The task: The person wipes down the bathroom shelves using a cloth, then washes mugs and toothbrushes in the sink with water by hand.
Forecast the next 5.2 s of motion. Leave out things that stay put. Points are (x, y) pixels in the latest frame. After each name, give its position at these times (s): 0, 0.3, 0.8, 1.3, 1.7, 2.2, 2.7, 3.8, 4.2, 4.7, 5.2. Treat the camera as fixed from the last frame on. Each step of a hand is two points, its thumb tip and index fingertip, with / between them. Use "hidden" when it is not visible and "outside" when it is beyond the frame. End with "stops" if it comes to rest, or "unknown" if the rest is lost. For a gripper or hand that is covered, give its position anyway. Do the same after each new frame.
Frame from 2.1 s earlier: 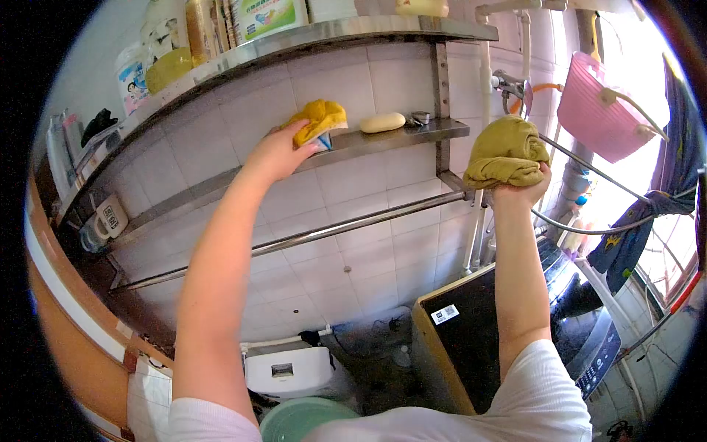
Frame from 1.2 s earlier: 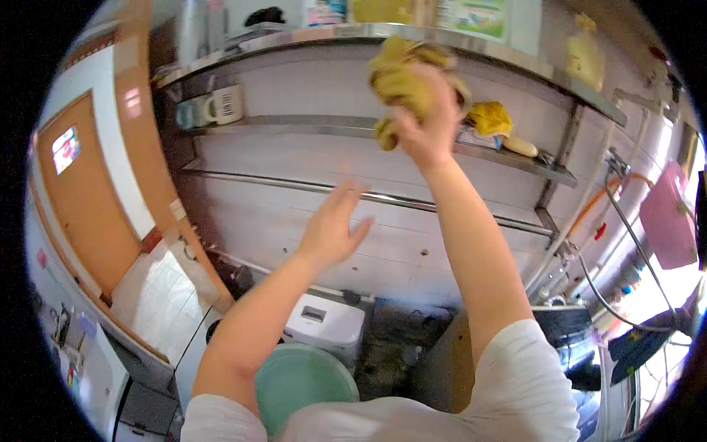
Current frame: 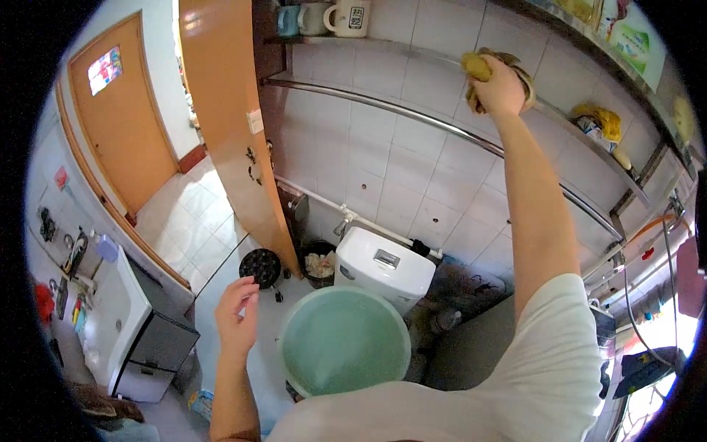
olive-yellow cleaning cloth: (492, 77) (485, 80) (484, 78) (480, 78) (414, 51) (419, 49) (336, 68) (284, 77) (295, 80) (295, 83) (289, 83)
cream mug with toothbrush: (351, 18) (351, 18) (351, 18) (351, 18) (351, 18) (351, 18) (351, 18) (352, 4) (414, 15) (449, 32) outside
orange wooden bathroom door: (226, 122) (226, 122) (226, 122) (226, 122) (223, 76) (217, 30) stops
left hand: (254, 296)/(256, 288) (234, 243)/(237, 237) (193, 218)/(196, 212) (229, 134)/(228, 122) (250, 138)/(249, 131) (269, 121)/(276, 110) (310, 67)/(334, 63) (264, 80)/(281, 74) (273, 85)/(290, 80) (272, 85)/(291, 81) (272, 90)/(283, 82)
right hand: (477, 77)/(485, 58) (478, 83)/(490, 58) (468, 75)/(483, 57) (472, 79)/(482, 56) (407, 56)/(420, 37) (407, 61)/(417, 39) (322, 86)/(334, 67) (338, 13)/(350, 14) (410, 21)/(420, 28) (454, 43)/(462, 48) (294, 19)/(309, 15)

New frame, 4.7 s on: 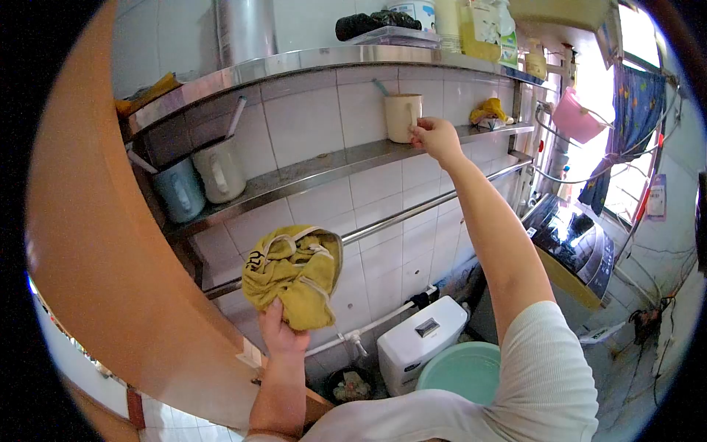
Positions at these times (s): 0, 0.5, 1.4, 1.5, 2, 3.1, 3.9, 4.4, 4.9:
olive-yellow cleaning cloth: (293, 274) (289, 278) (281, 280) (285, 280) (293, 281) (314, 290) outside hidden hidden
cream mug with toothbrush: (403, 117) (392, 115) (392, 115) (392, 115) (392, 115) (440, 116) outside hidden hidden
pale green mug with toothbrush: (220, 170) (220, 170) (307, 129) (335, 124) (366, 125) (404, 130) outside hidden hidden
left hand: (271, 299)/(273, 275) (275, 305)/(263, 283) (264, 309)/(255, 284) (269, 308)/(258, 283) (278, 307)/(269, 284) (304, 317)/(294, 292) outside unknown
right hand: (411, 127)/(410, 127) (245, 181)/(252, 164) (310, 137)/(319, 141) (336, 134)/(345, 138) (370, 135)/(384, 127) (437, 117)/(435, 119) outside unknown

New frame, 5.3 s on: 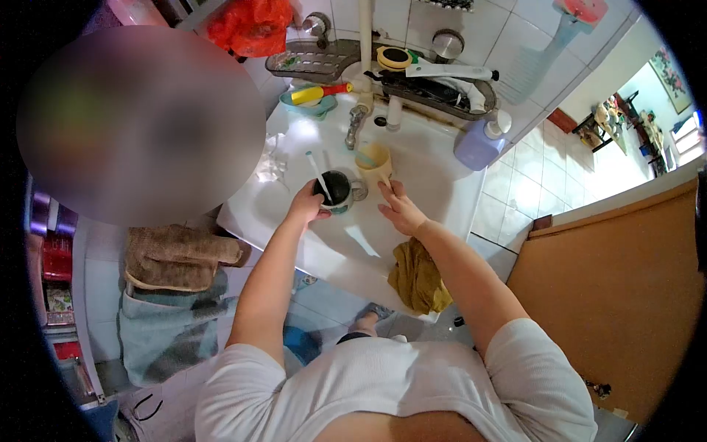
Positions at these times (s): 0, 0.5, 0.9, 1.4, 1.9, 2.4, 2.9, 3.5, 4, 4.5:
olive-yellow cleaning cloth: (419, 276) (419, 276) (419, 276) (419, 276) (419, 276) (419, 276) (419, 276) (419, 276) (419, 276) (506, 304)
cream mug with toothbrush: (374, 162) (388, 195) stops
pale green mug with toothbrush: (334, 191) (343, 187) (353, 192) stops
blue mug with toothbrush: hidden hidden hidden hidden hidden hidden (489, 258) (309, 172) (322, 179) (322, 179)
left hand: (322, 200)/(323, 183) (333, 187)/(325, 176) (453, 234)/(460, 219) (618, 435)/(624, 431) (620, 426)/(624, 422) (618, 423)/(635, 416) (464, 292)/(473, 272) (309, 191)/(304, 180) (356, 239)/(359, 213) (502, 317)/(518, 291)
right hand: (379, 207)/(378, 183) (382, 226)/(381, 205) (560, 308)/(571, 287) unknown

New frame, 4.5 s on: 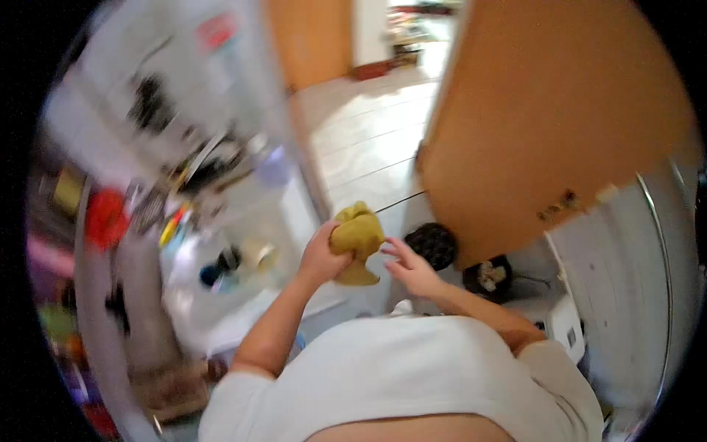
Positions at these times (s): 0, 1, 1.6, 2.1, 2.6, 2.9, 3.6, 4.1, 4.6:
olive-yellow cleaning cloth: (357, 241) hidden (678, 145) (685, 159) (685, 157) (693, 199) (699, 239) (700, 210) (699, 260)
left hand: (347, 252)/(340, 226) (657, 198)/(663, 193) (654, 165)/(659, 163) (646, 168)/(652, 164) (642, 166)/(646, 160) (639, 164)/(645, 161) (647, 222)/(656, 223) (683, 205)/(690, 201) (671, 177)/(679, 169)

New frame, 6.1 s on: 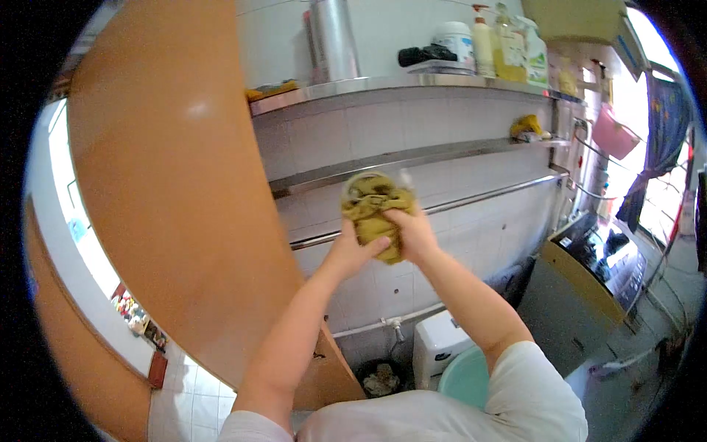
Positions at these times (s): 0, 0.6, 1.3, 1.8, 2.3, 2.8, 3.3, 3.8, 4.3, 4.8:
olive-yellow cleaning cloth: (378, 212) (350, 233) (353, 231) (431, 144) (420, 184) (324, 208) (331, 236) (324, 229) (447, 134) (417, 80)
clear flat box with black bag rolls: (433, 60) (422, 59) (430, 56) (438, 47) (415, 127) (296, 159) (302, 157) (309, 149) stops
left hand: (389, 239)/(361, 206) (358, 239)/(332, 216) (363, 241)/(339, 215) (428, 139)/(425, 134) (410, 174)/(402, 164) (320, 205)/(305, 199) (331, 237)/(317, 226) (326, 231)/(312, 217) (408, 152)/(398, 121) (351, 65)/(348, 46)
right hand: (384, 210)/(386, 191) (417, 66)/(440, 43) (435, 64)/(443, 54) (451, 62)/(458, 48) (439, 161)/(441, 131) (319, 177)/(312, 162) (317, 176)/(313, 160) (324, 176)/(318, 147) (439, 137)/(457, 123) (407, 61)/(417, 62)

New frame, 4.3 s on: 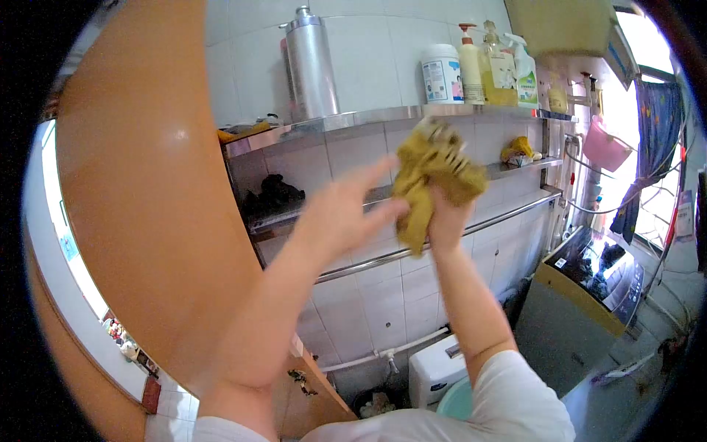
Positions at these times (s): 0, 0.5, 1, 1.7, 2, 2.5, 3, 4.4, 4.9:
olive-yellow cleaning cloth: (434, 177) (401, 113) (409, 115) (407, 102) (352, 130) (456, 113) (394, 124) (413, 156) (446, 198)
silver pump bottle with silver top: (310, 69) (310, 61) (336, 57) (342, 65) stops
left hand: (390, 205)/(379, 167) (329, 101)/(326, 78) (356, 102)/(357, 75) (348, 109)/(342, 105) (324, 81)/(325, 71) (365, 128)/(365, 91) (342, 130)/(352, 98) (352, 128)/(363, 98) (373, 340)/(382, 326)
right hand: (425, 180)/(445, 163) (390, 93)/(401, 92) (400, 95)/(407, 93) (394, 86)/(406, 91) (323, 95)/(341, 99) (455, 115)/(461, 92) (393, 139)/(392, 127) (417, 161)/(428, 146) (443, 193)/(452, 188)

